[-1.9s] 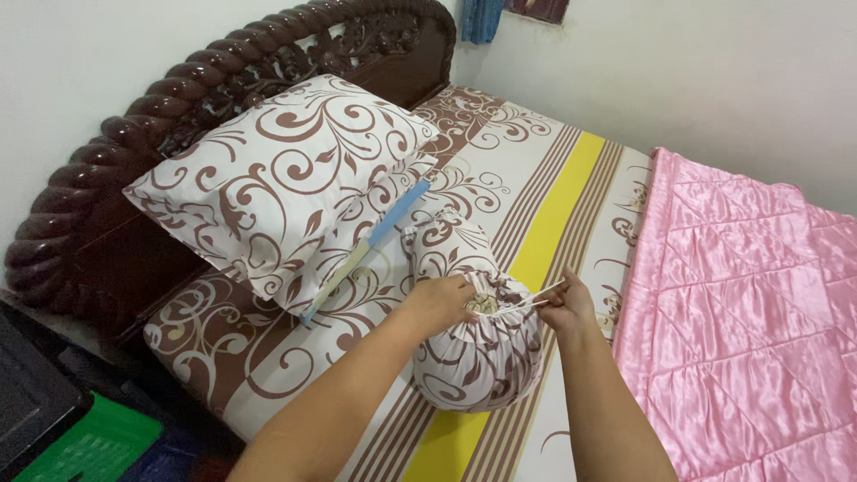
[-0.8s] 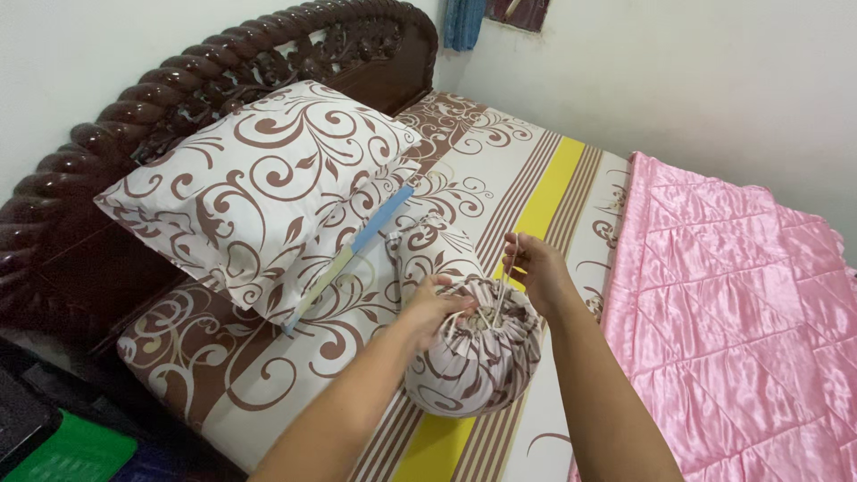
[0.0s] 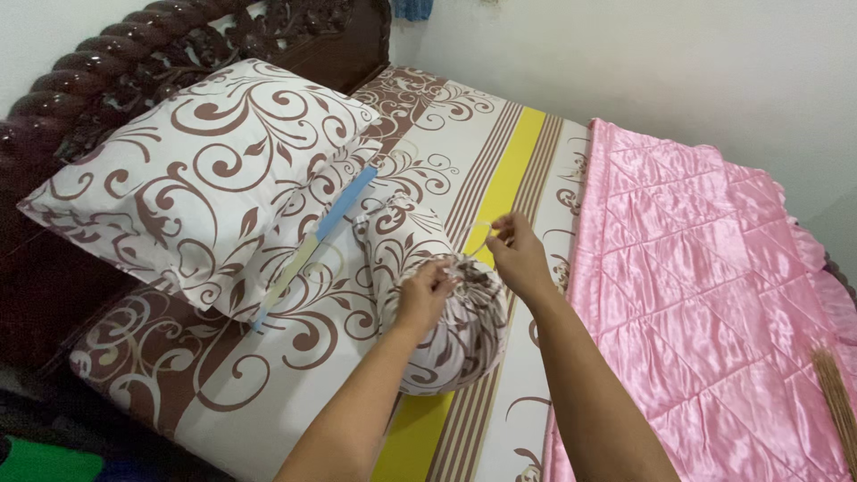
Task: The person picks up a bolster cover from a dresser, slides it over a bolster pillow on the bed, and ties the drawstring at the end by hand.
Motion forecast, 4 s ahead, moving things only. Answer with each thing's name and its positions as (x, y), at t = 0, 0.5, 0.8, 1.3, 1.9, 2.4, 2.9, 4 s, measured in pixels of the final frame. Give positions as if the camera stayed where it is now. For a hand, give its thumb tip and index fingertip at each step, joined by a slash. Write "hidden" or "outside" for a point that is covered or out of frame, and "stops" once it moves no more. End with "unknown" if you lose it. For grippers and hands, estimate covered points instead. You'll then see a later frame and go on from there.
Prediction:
bolster pillow in a white and brown swirl-patterned cover: (435, 301) (425, 303) stops
left hand: (453, 283)/(452, 265) (447, 295)/(443, 268) (438, 297)/(425, 271) (433, 303)/(414, 275) (424, 304)/(423, 298) (430, 303)/(429, 305) (423, 298)/(422, 300) (415, 307)/(413, 317)
right hand: (485, 240)/(490, 228) (452, 301)/(449, 290) (444, 300)/(445, 301) (438, 303)/(442, 307) (434, 305)/(435, 306) (439, 300)/(438, 303) (428, 316)/(432, 306) (448, 303)/(449, 309)

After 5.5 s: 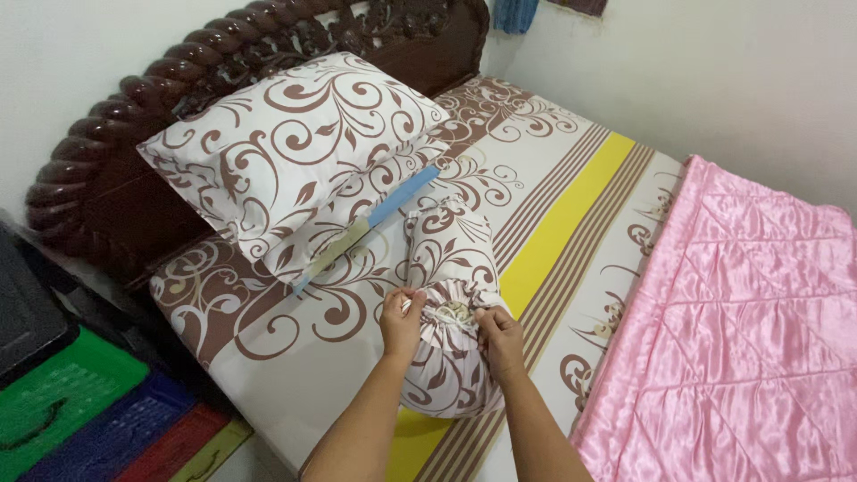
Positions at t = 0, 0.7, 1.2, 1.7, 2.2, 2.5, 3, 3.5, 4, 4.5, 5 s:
bolster pillow in a white and brown swirl-patterned cover: (451, 311) (458, 356) (466, 400) (465, 390) (466, 364) (467, 348) (471, 336) (472, 358) (471, 346) stops
left hand: (421, 296)/(415, 301) (410, 373)/(422, 374) (434, 461)/(442, 440) (412, 430)/(415, 411) (417, 380)/(413, 372) (427, 362)/(421, 355) (410, 325)/(405, 316) (395, 306)/(400, 297) (425, 328)/(436, 299) (415, 312)/(462, 289) (426, 317)/(484, 303)
right hand: (480, 314)/(481, 327) (527, 402)/(555, 387) outside (499, 476)/(526, 460) (466, 418)/(501, 397) (469, 398)/(508, 381) (455, 371)/(485, 359) (428, 373)/(459, 360) (439, 361)/(478, 352) (445, 351)/(511, 357) (445, 352)/(505, 361)

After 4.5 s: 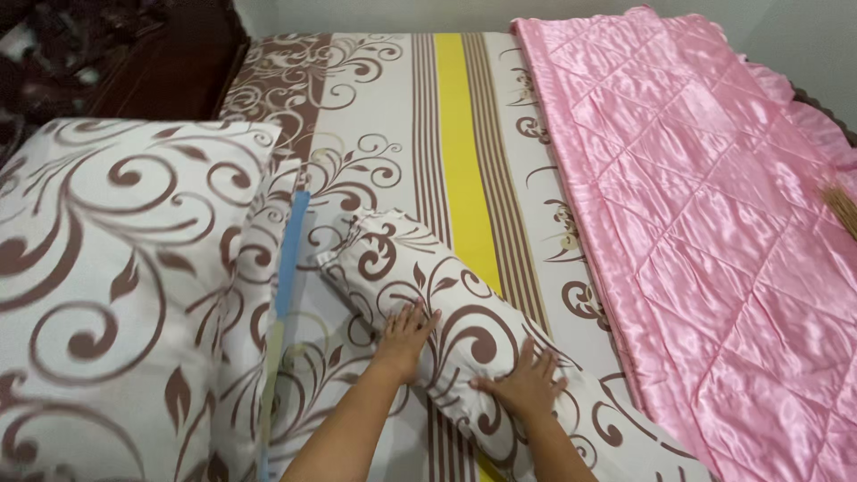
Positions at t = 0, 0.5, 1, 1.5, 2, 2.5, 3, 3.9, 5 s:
bolster pillow in a white and brown swirl-patterned cover: (489, 355) (482, 353) (483, 371) (491, 366) (541, 302) (430, 305) (433, 309) (439, 346) (455, 342)
left hand: (408, 372)/(438, 310) (421, 365)/(466, 305) (436, 345)/(440, 332) (431, 341)/(434, 334) (476, 322)/(454, 312) (424, 326)/(416, 328) (444, 391)/(396, 360) outside outside
right hand: (470, 389)/(531, 339) (470, 388)/(527, 347) (490, 384)/(540, 365) (538, 352)/(562, 374) (529, 252)/(562, 247) (491, 291)/(507, 262) (442, 378)/(466, 339) outside outside

